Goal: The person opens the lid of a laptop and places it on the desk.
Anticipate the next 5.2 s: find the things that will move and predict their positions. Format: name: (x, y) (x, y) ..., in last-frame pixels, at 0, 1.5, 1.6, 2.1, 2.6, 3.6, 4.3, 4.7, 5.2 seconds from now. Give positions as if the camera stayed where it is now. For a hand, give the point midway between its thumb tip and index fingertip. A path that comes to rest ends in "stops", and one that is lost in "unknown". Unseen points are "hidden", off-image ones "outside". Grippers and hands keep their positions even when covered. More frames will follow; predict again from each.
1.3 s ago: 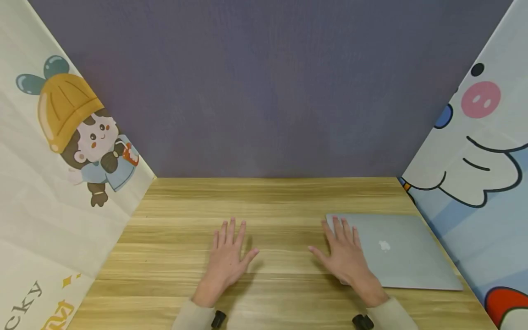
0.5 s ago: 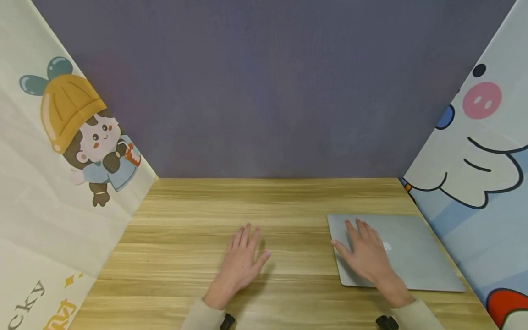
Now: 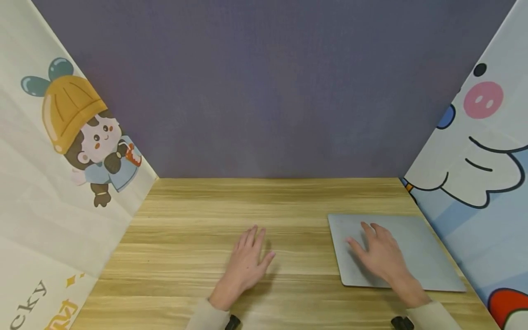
left hand: (270, 242) (293, 242) (293, 242) (297, 242) (306, 242) (313, 243) (322, 239) (327, 237) (336, 237)
right hand: (361, 233) (399, 232) (402, 233) (417, 233) (429, 235) (431, 245) stops

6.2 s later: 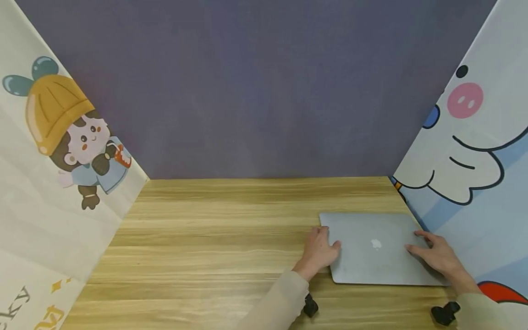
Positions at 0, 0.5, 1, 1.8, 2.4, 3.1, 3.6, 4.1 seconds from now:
silver Apple laptop: (380, 247) (380, 248) (377, 247) (366, 247) (354, 247) (339, 246) (327, 247) (317, 248)
left hand: (338, 236) (340, 240) (337, 242) (324, 243) (312, 245) (298, 243) (288, 243) (278, 242)
right hand: (418, 239) (419, 240) (415, 242) (406, 244) (394, 246) (379, 248) (368, 246) (358, 248)

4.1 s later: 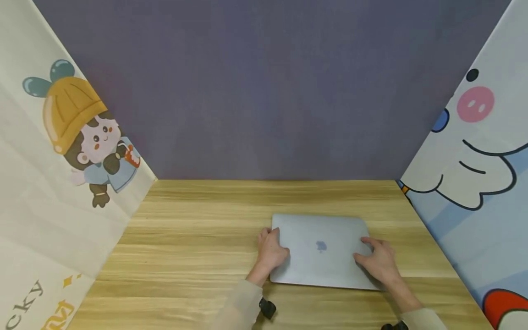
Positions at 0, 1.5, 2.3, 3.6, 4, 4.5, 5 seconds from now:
silver Apple laptop: (323, 250) (290, 248) (284, 250) stops
left hand: (284, 244) (252, 243) (245, 245) (246, 248) (246, 254) (247, 261) (245, 259)
right hand: (364, 251) (329, 249) (324, 252) (324, 254) (318, 266) (318, 278) (320, 277)

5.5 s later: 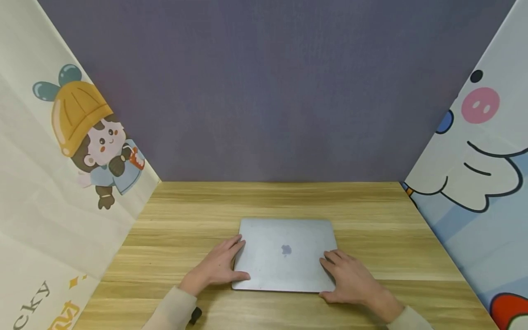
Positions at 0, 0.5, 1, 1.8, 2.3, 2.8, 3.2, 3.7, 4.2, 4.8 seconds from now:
right hand: (323, 280) (323, 280) (324, 279) (325, 277) (326, 274) (326, 270) (327, 264) (330, 254) (332, 246) (333, 232)

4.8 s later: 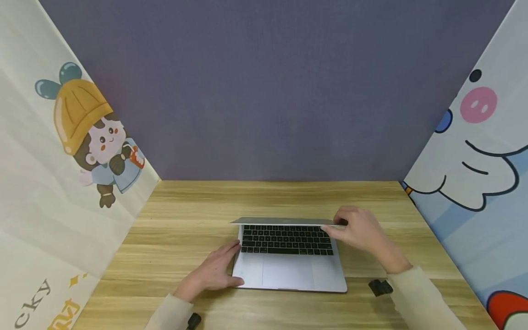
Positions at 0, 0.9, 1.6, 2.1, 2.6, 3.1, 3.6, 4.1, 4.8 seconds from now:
silver Apple laptop: (288, 251) (288, 245) (288, 242) (288, 238) (288, 233) (289, 231) (288, 228) stops
right hand: (333, 230) (330, 208) (318, 199) (313, 190) (310, 179) (309, 172) (307, 168) (306, 163) (305, 164)

